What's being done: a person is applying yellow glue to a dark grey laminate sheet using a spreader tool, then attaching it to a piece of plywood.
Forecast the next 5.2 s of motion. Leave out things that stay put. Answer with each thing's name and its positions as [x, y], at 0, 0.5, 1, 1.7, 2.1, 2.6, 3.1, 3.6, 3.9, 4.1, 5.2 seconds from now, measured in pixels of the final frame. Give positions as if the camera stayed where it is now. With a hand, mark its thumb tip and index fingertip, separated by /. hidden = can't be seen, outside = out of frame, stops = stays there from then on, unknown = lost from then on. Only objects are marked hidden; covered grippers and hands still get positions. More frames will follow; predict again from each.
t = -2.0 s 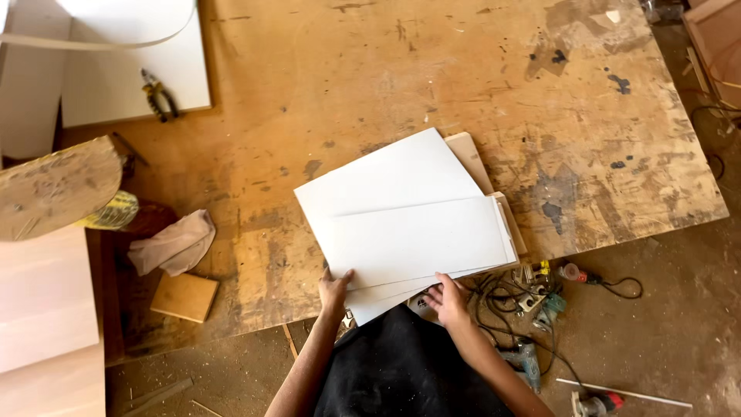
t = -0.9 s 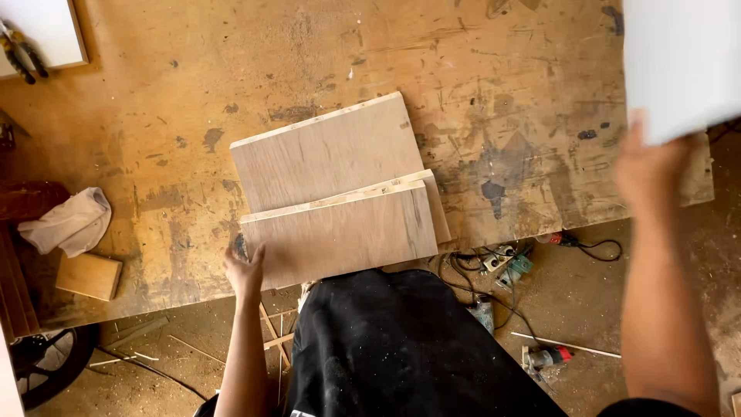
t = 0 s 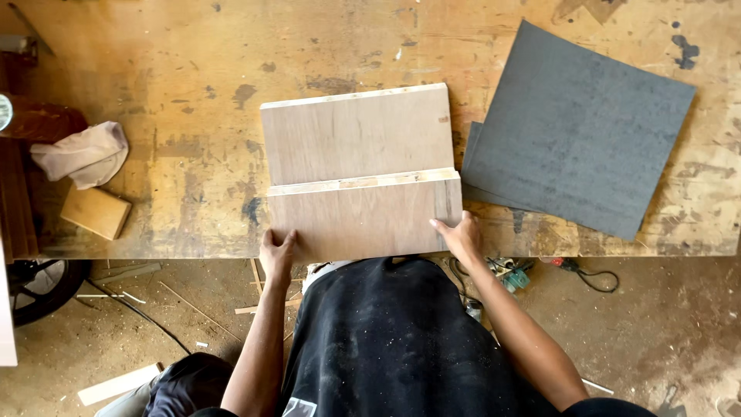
narrow plywood board: [366, 220] [367, 223] [370, 222] [368, 222] [366, 249] [365, 227] [368, 223] [377, 221] [372, 223] [368, 225] [363, 224]
left hand: [296, 230]/[274, 229] [290, 230]/[272, 222] [286, 234]/[273, 224] [278, 236]/[265, 223] [270, 258]/[261, 250] [293, 222]/[264, 217] [292, 222]/[274, 217] [292, 226]/[280, 226] [294, 226]/[285, 227] [293, 226]/[285, 229] [280, 227]/[271, 241]
right hand: [431, 223]/[462, 214] [431, 227]/[462, 218] [433, 229]/[462, 220] [434, 235]/[463, 222] [451, 234]/[475, 217] [428, 218]/[464, 203] [430, 215]/[464, 201] [429, 212]/[464, 197] [431, 212]/[467, 202] [431, 213]/[466, 206] [421, 217]/[448, 218]

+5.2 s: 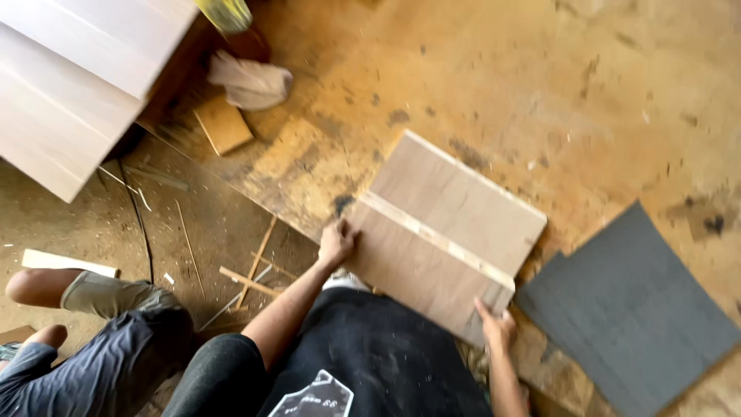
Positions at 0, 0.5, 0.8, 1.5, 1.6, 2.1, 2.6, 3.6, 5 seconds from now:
narrow grey laminate sheet: hidden hidden hidden hidden hidden hidden hidden [539, 315] [558, 362]
narrow grey laminate sheet: hidden hidden hidden hidden hidden hidden hidden [580, 325] [628, 315]
narrow plywood board: [426, 273] [422, 275] [416, 275] [418, 267] [418, 267] [420, 268] [414, 266] [428, 237] [428, 237]
left hand: [356, 231]/[343, 237] [358, 234]/[347, 221] [356, 233]/[345, 220] [354, 227]/[340, 217] [353, 227]/[340, 216] [354, 225]/[343, 215] [354, 227]/[337, 211] [495, 268]/[495, 272] [372, 329]/[388, 321]
right hand: [475, 299]/[491, 313] [473, 303]/[497, 316] [476, 304]/[500, 319] [477, 301]/[500, 313] [476, 301]/[499, 313] [474, 299]/[497, 311] [535, 302]/[521, 306] [486, 318]/[477, 310] [479, 336]/[481, 342]

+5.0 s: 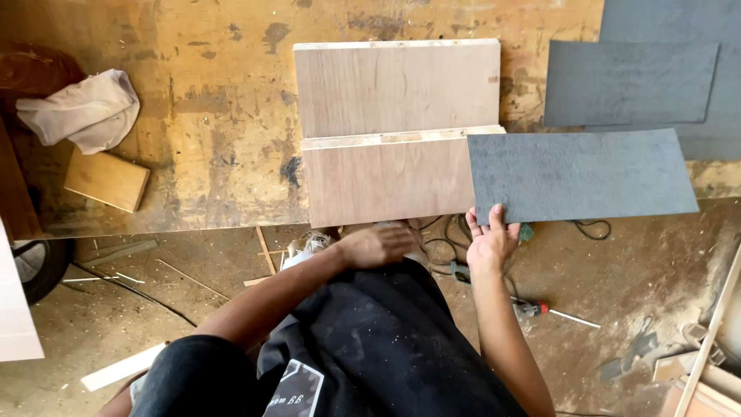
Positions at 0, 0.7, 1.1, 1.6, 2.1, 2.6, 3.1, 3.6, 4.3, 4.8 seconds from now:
narrow grey laminate sheet: [581, 176] [395, 198] [405, 188] [408, 183] [415, 182] stops
plastic bottle of yellow glue: [35, 74] [35, 74] [35, 74] [35, 74] [35, 74] [26, 70] [160, 143] [312, 226] [193, 243] [202, 230]
half-round glue spreader: hidden hidden hidden hidden outside outside [70, 92] [387, 296] [571, 241] [518, 243]
left hand: [401, 262]/[410, 244] [303, 191]/[298, 189] [311, 192]/[297, 177] [316, 193]/[299, 178] [230, 169]/[194, 163] [20, 37]/outside [122, 145]/[53, 141] [328, 245]/[288, 204] [234, 247]/[235, 210] [238, 233]/[245, 201]
right hand: [497, 202]/[502, 205] [473, 208]/[480, 203] [490, 170]/[512, 161] [492, 158]/[511, 148] [505, 149]/[544, 131] [350, 220]/[377, 194] [139, 280]/[154, 224] [403, 241]/[377, 229] [570, 207]/[569, 211] [507, 215]/[500, 220]

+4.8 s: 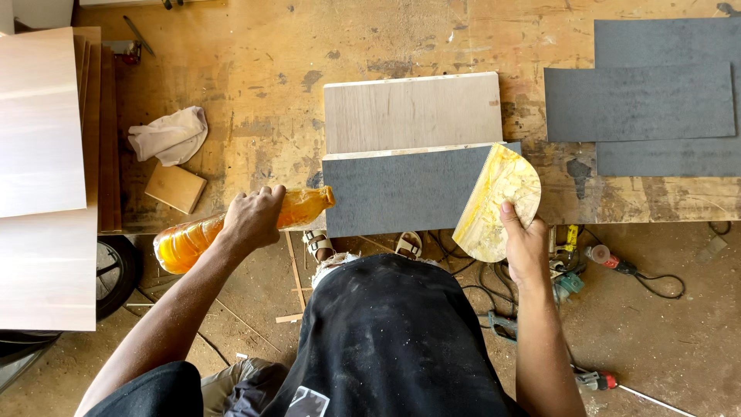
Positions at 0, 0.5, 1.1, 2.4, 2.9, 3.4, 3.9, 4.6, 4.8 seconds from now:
plastic bottle of yellow glue: [241, 226] [247, 226] [341, 197] [239, 155] [218, 159] stops
half-round glue spreader: [498, 203] [486, 203] [522, 200] [451, 191] [423, 199] [416, 199] [410, 196] [406, 222] [384, 219]
left hand: [268, 227]/[276, 200] [273, 228]/[281, 202] [358, 210]/[374, 181] [274, 171]/[230, 136] [249, 166]/[194, 150] [340, 213]/[326, 208] stops
right hand: [500, 198]/[498, 208] [487, 199]/[485, 207] [521, 197]/[517, 207] [467, 214]/[442, 191] [438, 219]/[417, 203] [430, 218]/[412, 203] [427, 215]/[405, 199] [425, 241]/[404, 233] [412, 237]/[395, 231]

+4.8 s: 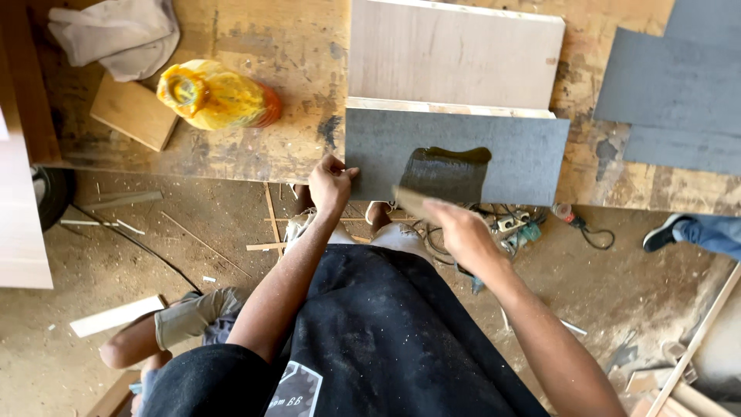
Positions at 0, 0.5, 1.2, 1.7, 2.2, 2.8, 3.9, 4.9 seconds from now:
half-round glue spreader: [431, 207] [387, 142] [331, 129] [392, 145] [376, 172] [329, 211] [412, 130] [411, 138]
left hand: [358, 169]/[346, 166] [358, 172]/[344, 170] [349, 206]/[348, 200] [350, 203]/[350, 201] [329, 148]/[331, 145] [350, 117]/[344, 107] [345, 115]/[344, 113] [344, 119]/[340, 112]
right hand: [444, 217]/[424, 207] [396, 161]/[395, 154] [335, 155]/[337, 147] [403, 169]/[402, 159] [372, 192]/[372, 168] [344, 222]/[339, 216] [406, 144]/[392, 122] [404, 153]/[392, 127]

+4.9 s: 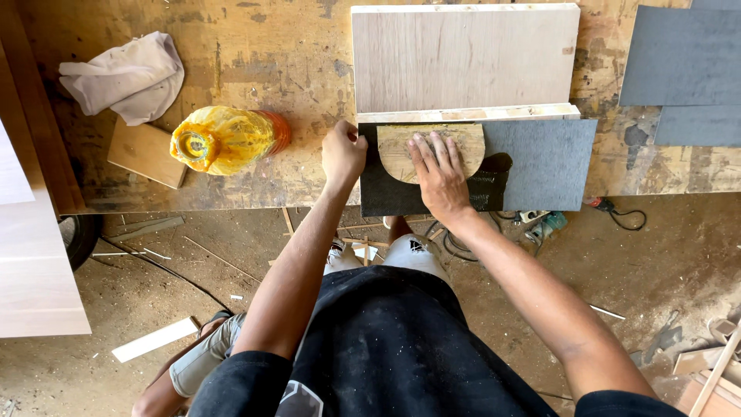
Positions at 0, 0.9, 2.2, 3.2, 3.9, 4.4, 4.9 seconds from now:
half-round glue spreader: [431, 152] [428, 151] [433, 151] [434, 178] [472, 217] [505, 144] [501, 136]
left hand: [360, 139]/[355, 132] [361, 162]/[344, 141] [359, 159]/[354, 163] stops
right hand: [425, 167]/[410, 143] [428, 169]/[408, 147] [434, 168]/[413, 147] [437, 187]/[412, 177] [471, 224]/[449, 216] [504, 154]/[483, 144] [495, 150]/[478, 137]

